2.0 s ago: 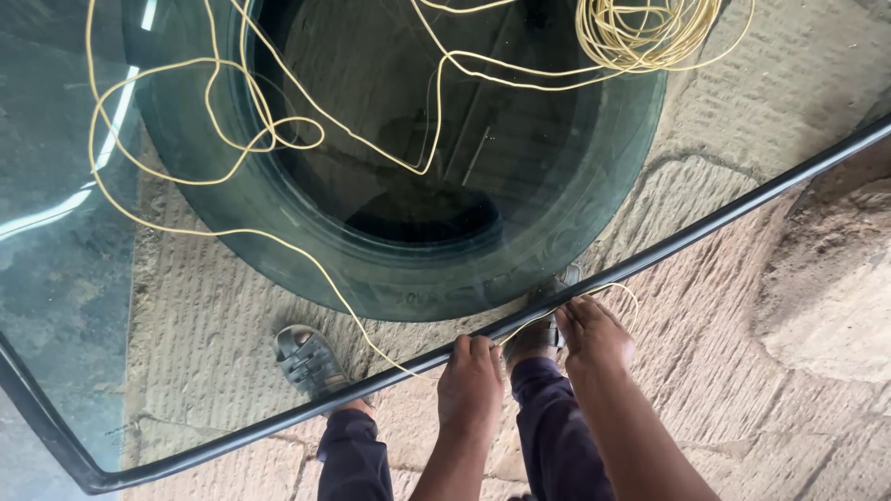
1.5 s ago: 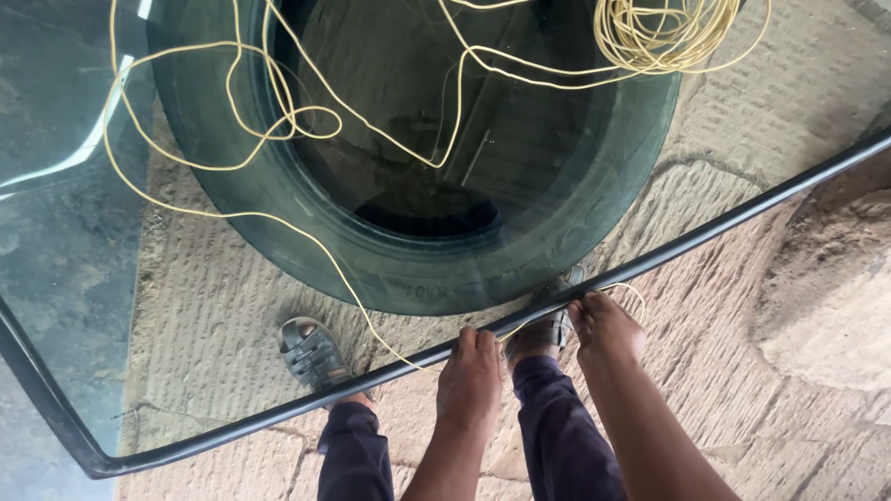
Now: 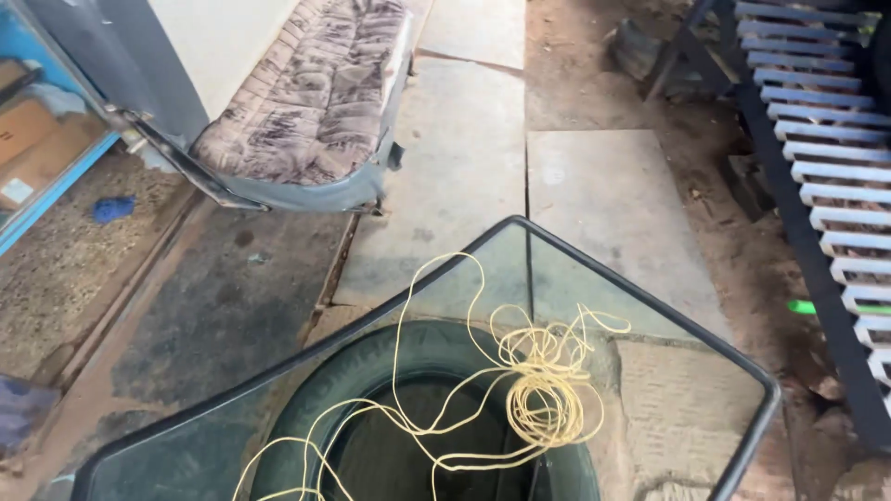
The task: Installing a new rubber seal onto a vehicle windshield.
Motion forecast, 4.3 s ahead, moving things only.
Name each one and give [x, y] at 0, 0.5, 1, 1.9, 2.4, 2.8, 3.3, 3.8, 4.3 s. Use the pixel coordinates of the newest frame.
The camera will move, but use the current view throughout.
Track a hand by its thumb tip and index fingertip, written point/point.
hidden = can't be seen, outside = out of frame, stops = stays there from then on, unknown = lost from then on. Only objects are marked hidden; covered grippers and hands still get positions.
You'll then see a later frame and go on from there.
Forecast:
long yellow cord: hidden hidden [407, 426] outside outside outside outside outside outside

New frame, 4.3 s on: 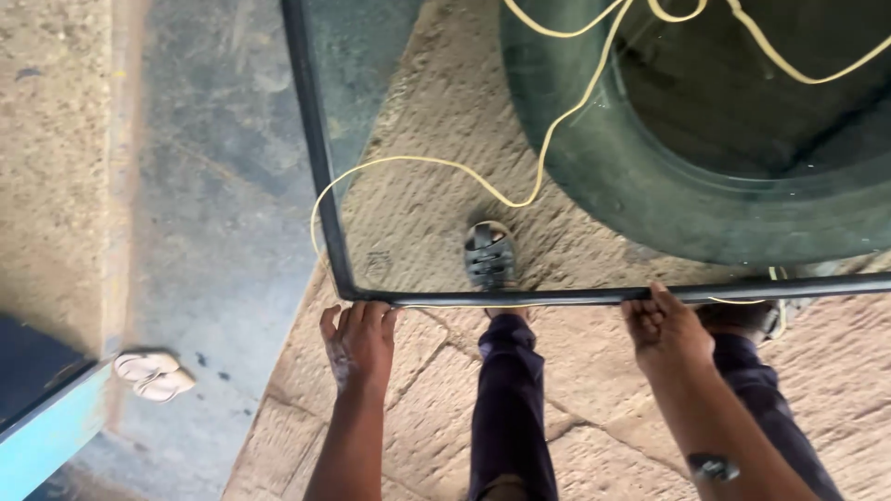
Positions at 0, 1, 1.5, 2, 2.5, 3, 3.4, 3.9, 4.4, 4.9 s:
long yellow cord: [546, 139] [553, 126] [547, 130] [546, 130] [561, 132] stops
left hand: [397, 312]/[385, 310] [376, 308]/[358, 298] [345, 285]/[335, 277] [336, 284]/[315, 264] [333, 270]/[326, 265] [333, 246]/[331, 238] [340, 242]/[332, 238] [375, 303]/[381, 307] [413, 298]/[422, 308] [409, 315]/[409, 315]
right hand: [656, 287]/[656, 300] [773, 298]/[759, 300] [765, 304]/[764, 305] [770, 300]/[768, 307] [770, 300]/[770, 303] [779, 298]/[770, 303] [774, 300]/[770, 303] [776, 303]/[771, 308] [775, 302]/[771, 304] [785, 304]/[779, 308]

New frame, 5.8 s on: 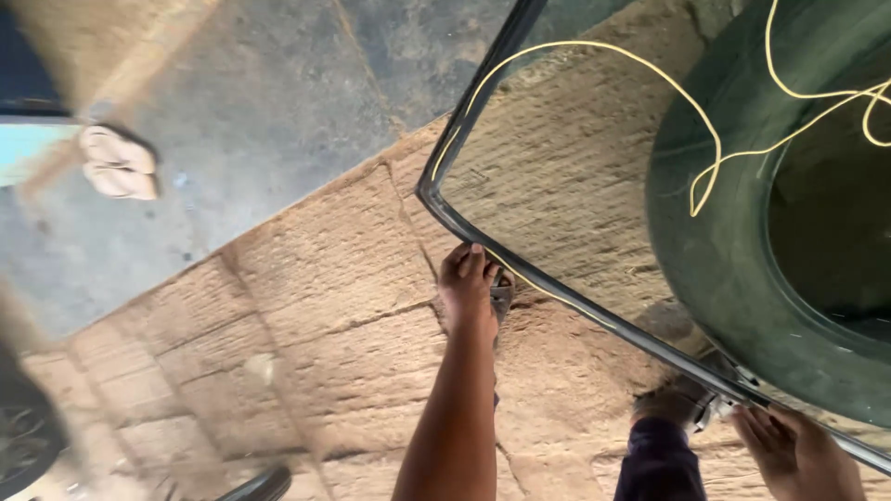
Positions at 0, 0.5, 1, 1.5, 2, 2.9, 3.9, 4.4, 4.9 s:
long yellow cord: [718, 159] [463, 137] [445, 161] [443, 159] stops
left hand: [475, 247]/[470, 246] [461, 263]/[453, 263] [446, 263]/[442, 262] [444, 259]/[450, 247] [444, 254]/[446, 249] [457, 257]/[448, 249] [469, 256]/[473, 250] [471, 257]/[476, 248] [461, 255]/[469, 247]
right hand: [730, 408]/[742, 406] [535, 319]/[549, 309] [487, 277]/[493, 272] [482, 270]/[490, 271] [482, 268]/[492, 270] [478, 267]/[490, 267] [463, 289]/[439, 252] [454, 292]/[428, 251] [455, 291]/[428, 245]

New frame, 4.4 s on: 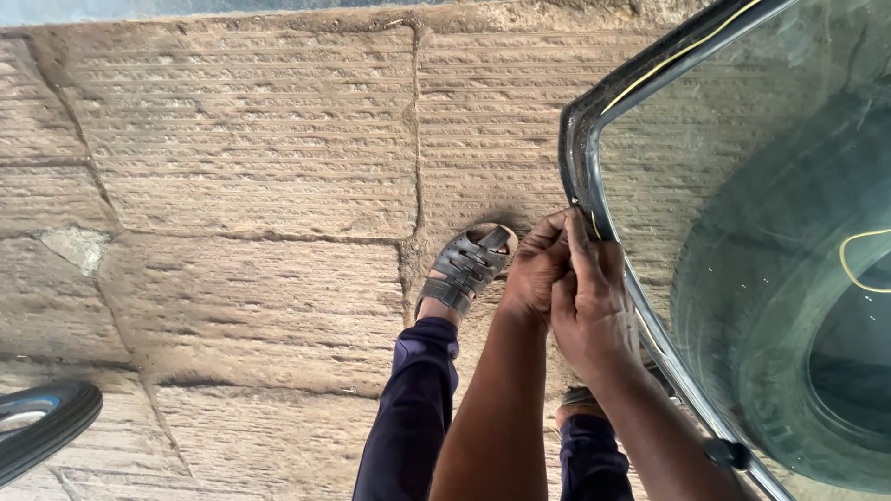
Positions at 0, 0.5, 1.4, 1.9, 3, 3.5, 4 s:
long yellow cord: [654, 68] [655, 68] [649, 68] [648, 71] outside outside outside
left hand: [575, 227]/[581, 217] [575, 224]/[584, 214] [577, 225]/[578, 218] [611, 238]/[603, 233] [632, 266]/[628, 265] [651, 273]/[629, 281] [661, 277]/[642, 289]
right hand: [567, 277]/[574, 211] [567, 276]/[576, 201] [575, 275]/[570, 234] [619, 265]/[640, 268] [648, 308]/[675, 294] [635, 320]/[660, 288] [651, 332]/[671, 299]

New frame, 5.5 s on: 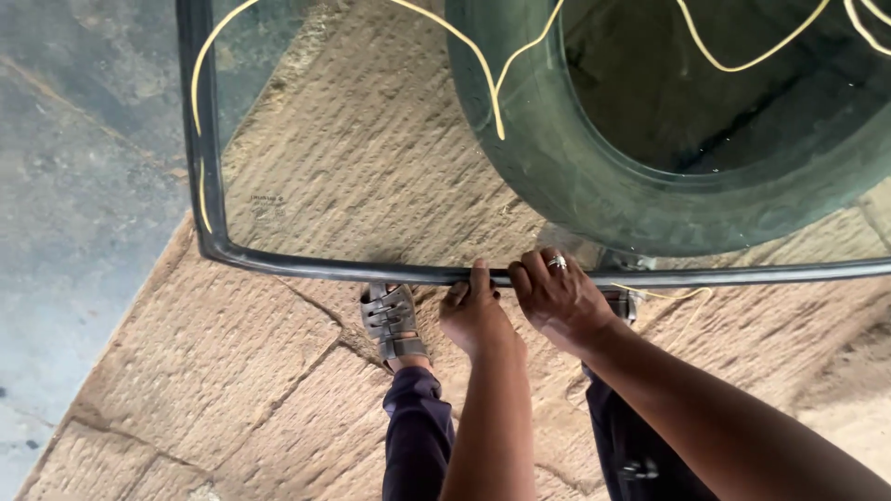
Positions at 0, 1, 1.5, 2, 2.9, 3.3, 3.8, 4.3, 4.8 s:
long yellow cord: [496, 95] [499, 72] outside outside stops
left hand: [478, 263]/[472, 275] [521, 266]/[525, 280] [596, 271]/[596, 275] [592, 269]/[595, 281] [598, 270]/[615, 283] [625, 261]/[637, 278] [647, 265]/[668, 281] [663, 270]/[679, 282] [664, 266]/[690, 277]
right hand: [527, 283]/[521, 267] [613, 308]/[599, 276] [669, 297]/[687, 285] [669, 311]/[695, 301] [681, 315]/[674, 311] [688, 286]/[683, 289] [703, 292]/[697, 284] [716, 295]/[712, 287] [720, 306]/[718, 302]

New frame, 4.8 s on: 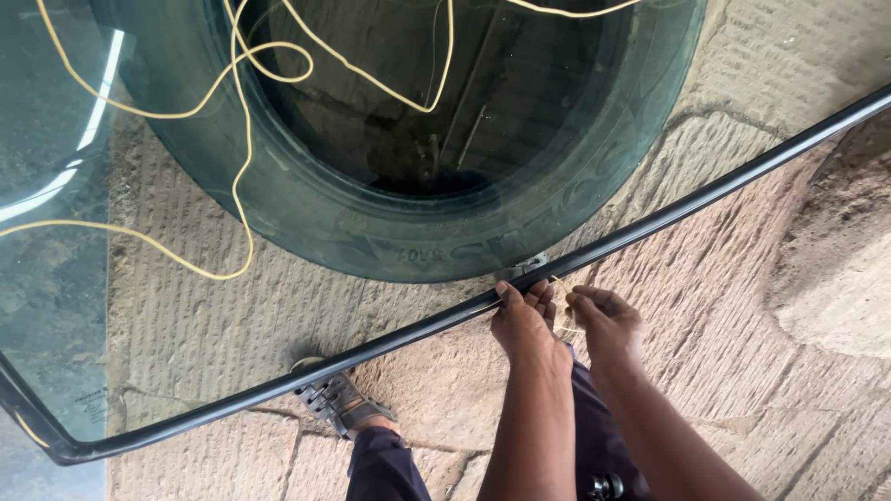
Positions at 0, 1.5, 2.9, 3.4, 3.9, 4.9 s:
long yellow cord: [237, 60] [242, 61] [253, 173] [273, 158] [294, 152] [219, 29]
left hand: [497, 285]/[531, 283] [492, 286]/[505, 295] [409, 340]/[428, 344] [295, 491]/[323, 484] outside [66, 444]/[43, 435]
right hand: [574, 296]/[577, 290] [563, 284]/[565, 274] [487, 284]/[492, 297] [439, 309]/[434, 312] [403, 308]/[406, 325] [261, 394]/[280, 386]

